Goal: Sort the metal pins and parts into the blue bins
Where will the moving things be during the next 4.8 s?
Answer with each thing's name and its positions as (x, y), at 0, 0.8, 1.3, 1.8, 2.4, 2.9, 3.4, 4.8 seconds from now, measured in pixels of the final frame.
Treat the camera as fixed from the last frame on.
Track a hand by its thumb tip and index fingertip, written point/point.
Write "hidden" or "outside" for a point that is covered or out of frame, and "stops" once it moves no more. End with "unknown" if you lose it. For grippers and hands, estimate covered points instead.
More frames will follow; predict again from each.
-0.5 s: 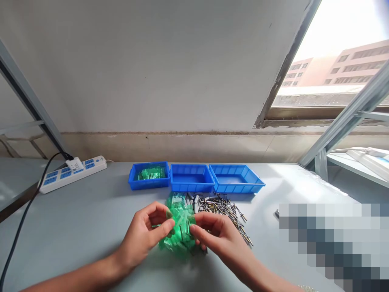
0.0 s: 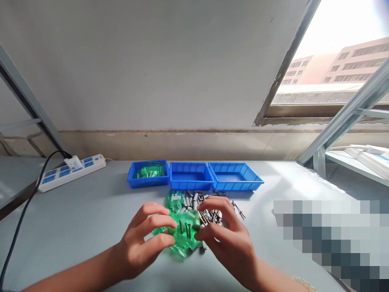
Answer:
green plastic bag of parts: (185, 230) (174, 209) (148, 172) (148, 171) (148, 171) (148, 171) hidden hidden
green plastic bag of parts: hidden (158, 228) (158, 228) (156, 200) (186, 231) (181, 219) (150, 173) (150, 170)
green plastic bag of parts: hidden hidden hidden (180, 235) (180, 235) (180, 235) (180, 235) (185, 223)
left hand: (164, 231)/(176, 249) (169, 205)/(162, 207) (146, 183)/(145, 176) (154, 208)/(157, 196) (169, 226)/(174, 239) (169, 223)/(172, 228) (146, 177)/(144, 175) (180, 226)/(177, 217)
right hand: (206, 220)/(201, 242) (194, 214)/(188, 204) (194, 214)/(188, 212) (194, 215)/(188, 214) (201, 223)/(201, 236) (198, 220)/(197, 223) (192, 218)/(190, 219) (189, 228)/(200, 229)

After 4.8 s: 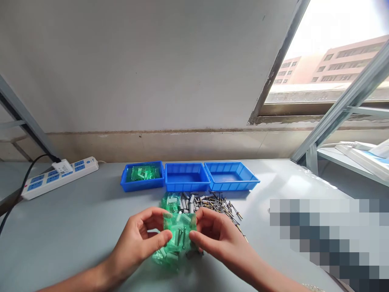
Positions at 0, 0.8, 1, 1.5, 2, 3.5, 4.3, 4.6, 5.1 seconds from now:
green plastic bag of parts: (179, 231) (180, 237) (172, 216) (148, 171) (144, 176) (144, 176) hidden hidden hidden
green plastic bag of parts: (170, 207) (170, 207) (170, 207) (170, 207) (170, 207) (186, 245) (143, 175) stops
left hand: (175, 234)/(172, 223) (166, 235)/(168, 239) (163, 215)/(159, 217) (147, 173)/(150, 166) (151, 187)/(156, 188) (166, 257)/(181, 267) (135, 175)/(132, 169) (159, 222)/(159, 216) (161, 241)/(165, 232)
right hand: (184, 236)/(196, 235) (197, 227)/(193, 227) (197, 220)/(194, 206) (197, 218)/(191, 215) (207, 208)/(202, 211) (207, 236)/(205, 260) (200, 229)/(197, 227) (200, 229)/(196, 228) (197, 229)/(194, 231)

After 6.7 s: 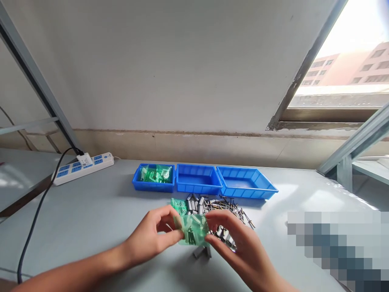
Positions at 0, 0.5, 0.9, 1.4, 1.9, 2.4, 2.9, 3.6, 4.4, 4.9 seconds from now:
green plastic bag of parts: (194, 230) (157, 174) (157, 174) (157, 174) (157, 174) (157, 174) hidden hidden hidden hidden
green plastic bag of parts: (179, 206) (179, 206) (177, 210) (193, 226) (199, 236) (197, 231) (150, 169) (151, 174) stops
pile of metal pins and hex nuts: (217, 214) (217, 214) (217, 214) (217, 214) (217, 214) (217, 214) (217, 214) (214, 226) (212, 230) (205, 228)
left hand: (185, 231)/(181, 232) (155, 179)/(157, 171) (175, 214)/(176, 202) (186, 227)/(181, 221) (175, 237)/(184, 248) (186, 234)/(186, 233) (148, 161)/(148, 157) (201, 284)/(197, 212) (207, 270)/(200, 206) (194, 261)/(181, 196)
right hand: (208, 231)/(205, 220) (209, 227)/(203, 224) (209, 226)/(204, 227) (203, 228)/(201, 224) (220, 230)/(214, 250) (211, 229)/(209, 221) (217, 218)/(212, 217) (217, 247)/(215, 203) (219, 194)/(216, 181) (213, 194)/(211, 186)

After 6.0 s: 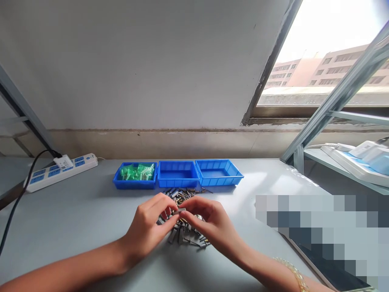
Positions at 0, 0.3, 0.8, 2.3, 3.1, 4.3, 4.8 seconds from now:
long metal hex nut: (179, 212) (178, 228) (187, 209) (184, 170) stops
long metal hex nut: hidden hidden hidden (176, 229) (188, 177) hidden hidden
long metal hex nut: hidden hidden hidden hidden hidden (178, 227) (180, 214)
left hand: (177, 213)/(180, 215) (193, 236)/(187, 230) (171, 218)/(174, 219) (186, 237)/(179, 229) (159, 209)/(166, 209) (183, 242)/(183, 239) (170, 223)/(177, 220)
right hand: (180, 212)/(179, 213) (175, 229)/(177, 229) (178, 214)/(185, 212) (169, 233)/(172, 230) (187, 180)/(184, 178) (171, 234)/(172, 233) (176, 219)/(178, 218)

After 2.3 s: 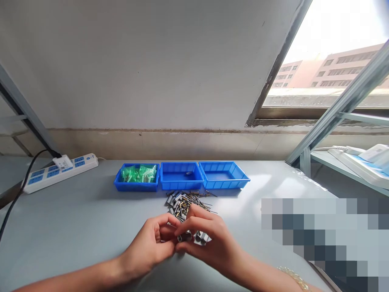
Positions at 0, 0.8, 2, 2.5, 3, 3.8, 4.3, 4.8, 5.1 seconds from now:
long metal hex nut: (181, 238) (193, 181) hidden hidden hidden hidden hidden hidden hidden
long metal hex nut: hidden hidden (184, 236) (186, 222) (192, 179) (179, 173) stops
long metal hex nut: hidden hidden hidden hidden (166, 229) (177, 224) (182, 223) (190, 209) (190, 174)
left hand: (192, 247)/(185, 237) (163, 214)/(170, 214) (189, 252)/(189, 248) (175, 230)/(182, 228) (163, 217)/(171, 219) (174, 226)/(178, 229) (176, 227)/(177, 224) (171, 224)/(176, 222) (168, 225)/(175, 224)
right hand: (174, 242)/(177, 238) (192, 183)/(188, 181) (176, 243)/(177, 241) (181, 226)/(182, 225) (193, 180)/(186, 178) (179, 228)/(177, 225) (184, 227)/(185, 227) (185, 213)/(187, 212) (191, 177)/(186, 175)

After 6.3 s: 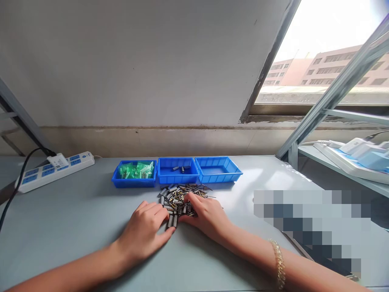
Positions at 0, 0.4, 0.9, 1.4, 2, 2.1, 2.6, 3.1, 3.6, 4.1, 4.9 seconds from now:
long metal hex nut: (170, 221) (170, 212) (182, 236) (189, 213) hidden hidden hidden hidden hidden hidden hidden
long metal hex nut: (175, 221) (175, 221) (175, 221) (175, 221) (176, 221) (175, 221) (180, 237) (187, 224) (187, 188) hidden hidden
long metal hex nut: hidden hidden hidden hidden hidden hidden hidden hidden (169, 209) (168, 212) (177, 235)
left hand: (170, 227)/(167, 228) (165, 215)/(168, 217) (188, 237)/(191, 235) (169, 219)/(178, 218) (173, 225)/(173, 226) (171, 222)/(174, 225) (192, 250)/(196, 251) (178, 230)/(186, 226) (159, 203)/(169, 200) (162, 212)/(165, 212) (187, 244)/(187, 243)
right hand: (181, 219)/(187, 207) (180, 218)/(178, 207) (179, 240)/(180, 237) (183, 222)/(188, 216) (187, 183)/(179, 179) (188, 200)/(181, 197) (177, 243)/(178, 240) (181, 232)/(186, 225) (188, 186)/(184, 187) (186, 187)/(181, 188) (172, 243)/(175, 238)

